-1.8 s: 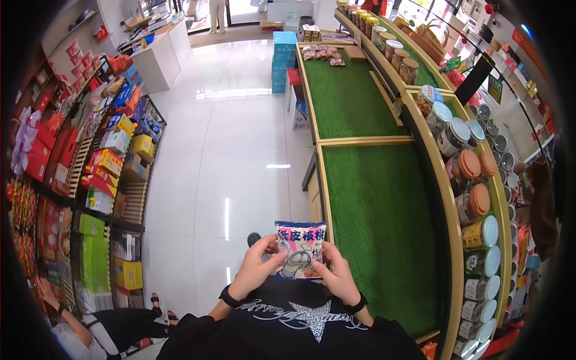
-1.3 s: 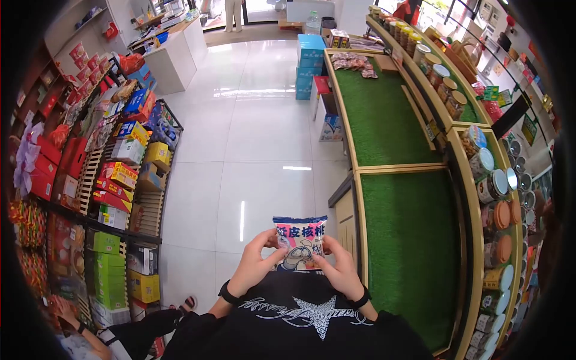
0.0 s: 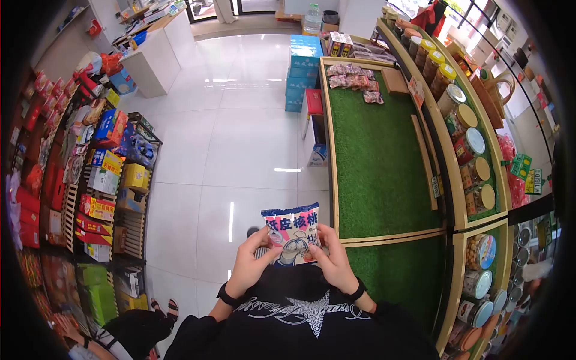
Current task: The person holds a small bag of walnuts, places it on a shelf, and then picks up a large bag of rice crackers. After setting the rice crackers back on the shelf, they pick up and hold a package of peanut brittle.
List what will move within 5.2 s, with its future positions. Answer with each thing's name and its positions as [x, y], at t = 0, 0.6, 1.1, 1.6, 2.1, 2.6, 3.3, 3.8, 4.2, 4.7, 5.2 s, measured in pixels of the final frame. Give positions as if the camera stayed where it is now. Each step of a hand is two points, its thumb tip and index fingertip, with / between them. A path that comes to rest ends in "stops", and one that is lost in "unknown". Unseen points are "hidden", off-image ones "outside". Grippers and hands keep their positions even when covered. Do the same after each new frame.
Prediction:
small pink and blue walnut bag: [292, 235] [282, 150] [267, 115] [305, 68] [337, 71] [359, 66] [354, 73] [361, 98] stops
left hand: [279, 250]/[271, 226] [265, 151]/[263, 132] [252, 115]/[252, 104] [293, 65]/[292, 57] [327, 64]/[328, 59] [351, 54]/[356, 54] [348, 62]/[354, 66] [360, 91]/[361, 96] [360, 97]/[361, 97] [335, 89]/[339, 89] [335, 129]/[342, 136]
right hand: [312, 247]/[314, 228] [294, 158]/[301, 141] [276, 110]/[283, 102] [317, 66]/[321, 61] [349, 69]/[353, 66] [361, 65]/[369, 68] [351, 66]/[357, 72] [363, 89]/[365, 96] [366, 90]/[367, 97] [344, 101]/[346, 106] [304, 165]/[308, 172]

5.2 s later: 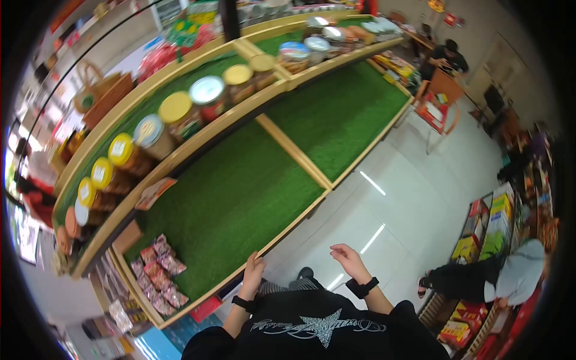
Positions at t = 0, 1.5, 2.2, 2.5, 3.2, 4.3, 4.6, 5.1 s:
left hand: [264, 262]/[257, 253] [391, 165]/[393, 164] [426, 151]/[426, 150] [432, 129]/[431, 128] [422, 108]/[422, 108] [445, 99]/[443, 99] [438, 88]/[437, 87] [423, 72]/[421, 71]
right hand: [333, 254]/[332, 249] [411, 190]/[410, 188] [443, 175]/[441, 174] [448, 155]/[446, 154] [446, 124]/[444, 123] [459, 112]/[457, 111] [453, 98]/[451, 97] [437, 78]/[435, 77]

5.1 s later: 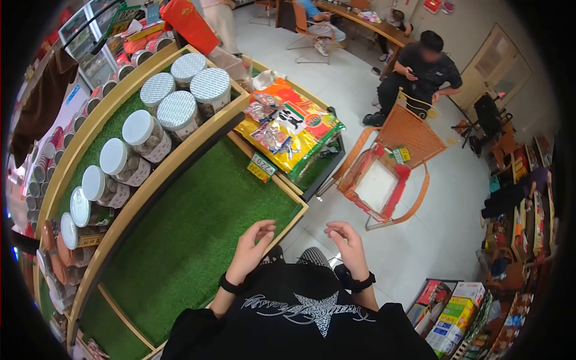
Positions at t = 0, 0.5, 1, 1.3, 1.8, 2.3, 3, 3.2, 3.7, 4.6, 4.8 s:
small pink and blue walnut bag: [272, 137] [272, 137] [272, 137] [269, 136] [292, 162] [281, 226] [297, 358] outside outside outside outside
left hand: [270, 235]/[273, 224] [261, 211]/[258, 203] [290, 161]/[279, 158] [271, 138]/[267, 140] [290, 168]/[282, 166] [288, 239]/[282, 232] outside outside outside outside outside
right hand: [333, 233]/[330, 225] [309, 170]/[304, 166] [304, 130]/[300, 126] [285, 133]/[282, 127] [304, 158]/[299, 156] [288, 221]/[275, 220] outside outside outside outside outside

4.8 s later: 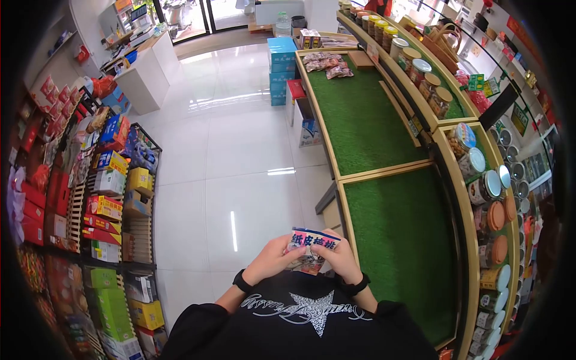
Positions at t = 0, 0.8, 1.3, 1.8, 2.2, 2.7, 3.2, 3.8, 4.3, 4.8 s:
small pink and blue walnut bag: [311, 250] [252, 198] [280, 128] [291, 109] [274, 76] [259, 63] [275, 44] [306, 40] [325, 44] [325, 73]
left hand: [304, 249]/[304, 244] [247, 192]/[250, 194] [276, 133]/[276, 135] [286, 108]/[287, 114] [265, 74]/[269, 85] [252, 68]/[253, 71] [270, 48]/[272, 50] [300, 40]/[302, 43] [315, 44]/[317, 46] [319, 71]/[320, 74]
right hand: [313, 247]/[311, 243] [257, 200]/[257, 201] [283, 128]/[284, 136] [294, 114]/[294, 123] [275, 81]/[272, 89] [260, 65]/[259, 72] [276, 48]/[277, 53] [307, 46]/[308, 47] [323, 49]/[326, 52] [323, 76]/[325, 80]

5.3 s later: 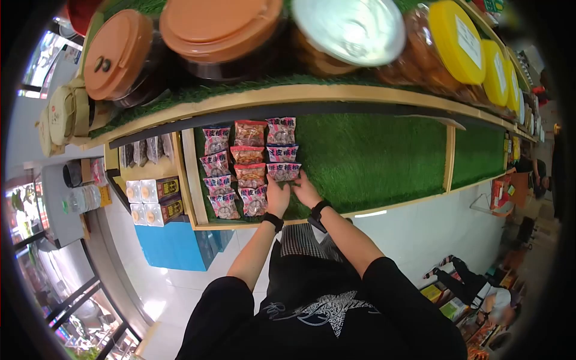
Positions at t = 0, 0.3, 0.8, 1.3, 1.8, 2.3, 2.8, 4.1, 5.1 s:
left hand: [286, 184]/[269, 173] [292, 199]/[273, 188] [387, 237]/[371, 220] [444, 267]/[443, 252] [478, 265]/[480, 258] [496, 251]/[494, 249] [504, 245]/[503, 243] [517, 208]/[516, 205] [522, 213]/[521, 212]
right hand: [291, 186]/[299, 170] [315, 201]/[319, 186] [424, 251]/[424, 243] [434, 291]/[433, 286] [461, 296]/[460, 293] [479, 288]/[478, 286] [495, 270]/[495, 269] [514, 229]/[514, 227] [519, 229]/[519, 228]

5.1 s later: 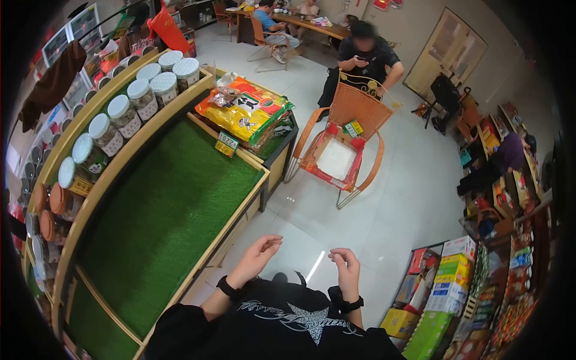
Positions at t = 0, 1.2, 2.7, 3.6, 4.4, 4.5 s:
small pink and blue walnut bag: [229, 94] [229, 94] [229, 100] [243, 107] [239, 157] [246, 177]
left hand: [276, 247]/[281, 239] [243, 140]/[245, 137] [234, 99]/[222, 105] [246, 112]/[243, 117] [262, 160]/[252, 160] [272, 178]/[259, 179]
right hand: [335, 255]/[334, 252] [287, 128]/[285, 128] [246, 107]/[245, 109] [253, 104]/[250, 108] [257, 150]/[253, 161] [266, 170]/[260, 180]

